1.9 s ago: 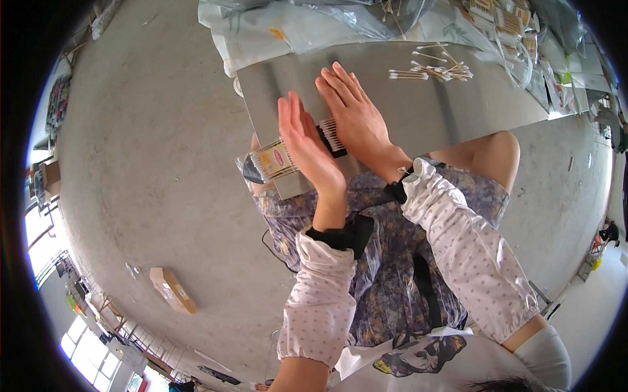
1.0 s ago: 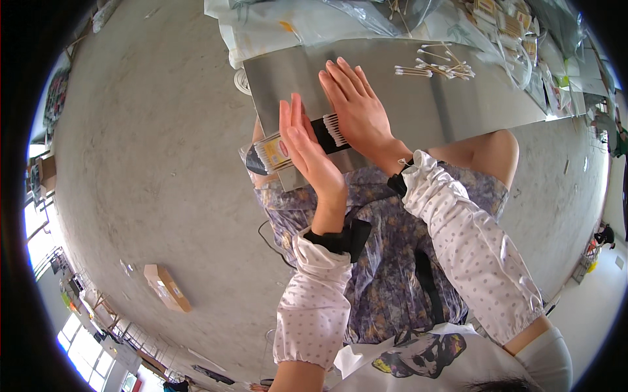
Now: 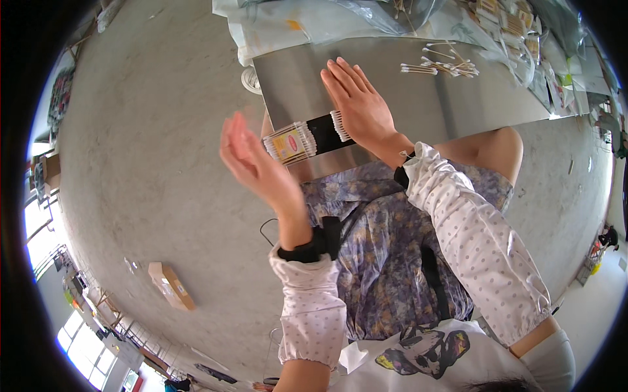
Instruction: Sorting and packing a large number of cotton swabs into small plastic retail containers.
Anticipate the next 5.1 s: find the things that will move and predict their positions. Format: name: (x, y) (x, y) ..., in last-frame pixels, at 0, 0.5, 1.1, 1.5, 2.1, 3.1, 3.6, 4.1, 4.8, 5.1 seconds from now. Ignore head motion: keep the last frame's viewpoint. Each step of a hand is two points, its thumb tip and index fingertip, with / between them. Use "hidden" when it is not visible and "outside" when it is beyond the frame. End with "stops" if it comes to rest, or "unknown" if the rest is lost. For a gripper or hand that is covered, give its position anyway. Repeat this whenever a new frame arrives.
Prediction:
small clear plastic swab packet with yellow label: (289, 144) (291, 145) (291, 144) (296, 144) (305, 143) stops
aligned row of cotton swabs: (344, 124) (319, 135) (312, 139) hidden hidden hidden hidden hidden hidden hidden
bunch of loose wooden cotton swabs: (443, 64) (443, 64) (443, 64) (443, 64) (441, 67) (430, 88) (424, 87) (418, 90) (418, 104) (406, 68)
left hand: (250, 133)/(236, 120) (263, 124)/(269, 140) (264, 122)/(278, 131) (267, 120)/(279, 134) (310, 116)/(292, 102) (400, 96)/(414, 47) (394, 94)/(397, 75) (374, 101)/(374, 99) (411, 124)/(389, 85) (411, 89)/(377, 47)
right hand: (338, 98)/(326, 73) (317, 106)/(300, 81) (310, 107)/(298, 82) (275, 116)/(266, 92) (433, 85)/(455, 47) (421, 87)/(419, 77) (424, 90)/(421, 83) (432, 85)/(429, 84) (427, 76)/(428, 64) (438, 86)/(437, 76)

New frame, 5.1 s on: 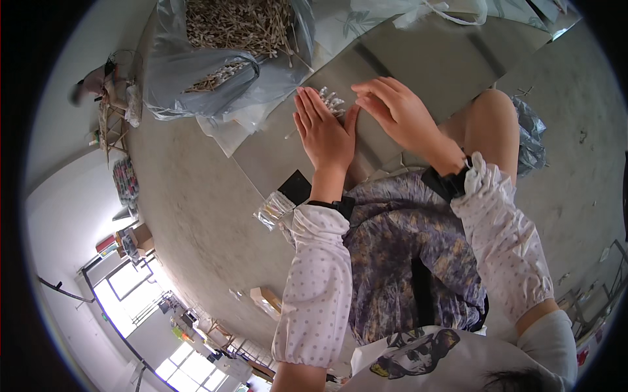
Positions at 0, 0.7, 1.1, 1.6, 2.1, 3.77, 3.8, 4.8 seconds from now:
bunch of loose wooden cotton swabs: (327, 104) (336, 118) (329, 119) (330, 121) (337, 124) (335, 119) (333, 121) (319, 119)
left hand: (359, 108)/(307, 90) (369, 124)/(312, 103) (366, 141)/(317, 121) (319, 130)/(314, 127) (321, 128)/(317, 123) (390, 143)/(335, 121) (391, 147)/(337, 125) (337, 128)/(302, 116)
right hand: (358, 105)/(358, 92) (373, 93)/(366, 88) (369, 93)/(363, 90) (370, 97)/(361, 90) (365, 95)/(359, 89) (549, 156)/(558, 143) (547, 146)/(555, 132) (378, 81)/(367, 69)

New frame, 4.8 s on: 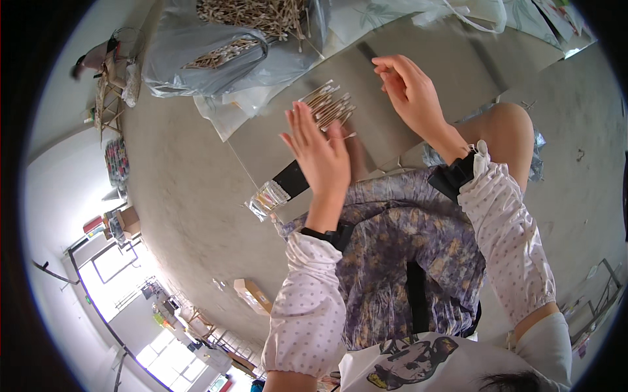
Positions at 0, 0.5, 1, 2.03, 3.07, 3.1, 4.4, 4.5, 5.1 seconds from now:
bunch of loose wooden cotton swabs: (328, 107) (329, 109) (328, 111) (323, 123) stops
a few wooden cotton swabs: hidden hidden hidden hidden (374, 172) (382, 173) (411, 191) (411, 192) (392, 177)
left hand: (341, 120)/(305, 104) (309, 119)/(303, 118) (305, 122)/(296, 123) (322, 129)/(312, 124) (376, 183)/(374, 184) (380, 185)/(378, 185) (403, 201)/(405, 195) (403, 200)/(405, 194) (386, 191)/(390, 187)
right hand: (389, 76)/(379, 63) (387, 74)/(376, 63) (385, 74)/(375, 63) (400, 70)/(390, 60) (403, 170)/(398, 161) (404, 173)/(399, 165) (414, 185)/(413, 188) (415, 182)/(412, 187) (419, 173)/(415, 176)

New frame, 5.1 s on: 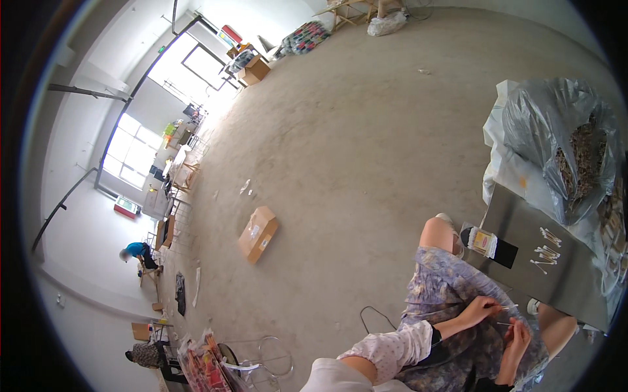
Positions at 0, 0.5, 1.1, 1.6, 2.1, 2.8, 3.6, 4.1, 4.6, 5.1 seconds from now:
a few wooden cotton swabs: (507, 308) (509, 309) (508, 316) (510, 318) (531, 294) (528, 283) (533, 284) (524, 278) (522, 272) hidden
left hand: (499, 311)/(499, 311) (499, 310)/(500, 309) (500, 314)/(498, 316) (502, 316)/(500, 318) (521, 292)/(522, 287) (518, 283)/(520, 278) (516, 286)/(516, 283) (515, 283)/(515, 279) (509, 280)/(513, 275) (516, 263)/(513, 263)
right hand: (521, 320)/(514, 320) (512, 309)/(506, 306) (507, 313)/(507, 315) (512, 316)/(510, 319) (535, 296)/(534, 296) (536, 290)/(535, 290) (544, 292)/(543, 290) (530, 284)/(530, 278) (529, 279)/(529, 275) (535, 270)/(538, 260)

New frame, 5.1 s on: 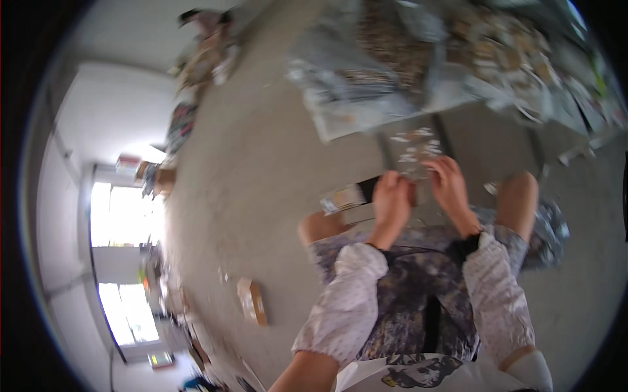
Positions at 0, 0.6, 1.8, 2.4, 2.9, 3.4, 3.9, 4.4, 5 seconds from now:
bunch of loose wooden cotton swabs: (416, 149) (422, 148) (428, 161) (427, 162) (426, 163) (422, 169) (422, 169) (425, 176) (421, 176)
left hand: (408, 184)/(407, 186) (414, 171)/(410, 166) (440, 176)/(418, 143) unknown
right hand: (435, 174)/(428, 164) (460, 157)/(457, 148) (456, 158)/(452, 150) (459, 159)/(454, 150) (455, 152)/(454, 144) (451, 140)/(446, 130) (454, 131)/(443, 122) (448, 143)/(438, 133) (490, 130)/(475, 123)

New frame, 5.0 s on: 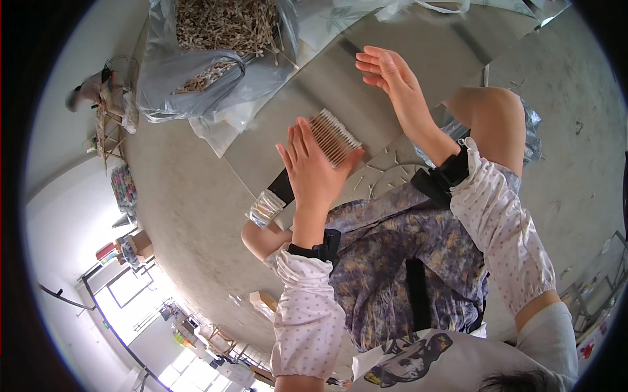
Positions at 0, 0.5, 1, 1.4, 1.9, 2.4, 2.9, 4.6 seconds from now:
bunch of loose wooden cotton swabs: (332, 139) (329, 137) (339, 132) (342, 128) (343, 129) hidden hidden (345, 130)
left hand: (360, 153)/(296, 119) (376, 158)/(305, 120) (382, 159)/(310, 120) stops
right hand: (385, 52)/(363, 50) (357, 81)/(347, 76) (366, 125)/(369, 133) (371, 120)/(371, 131) (368, 120)/(365, 130) (366, 114)/(360, 123) (365, 118)/(363, 127) (359, 109)/(353, 117)

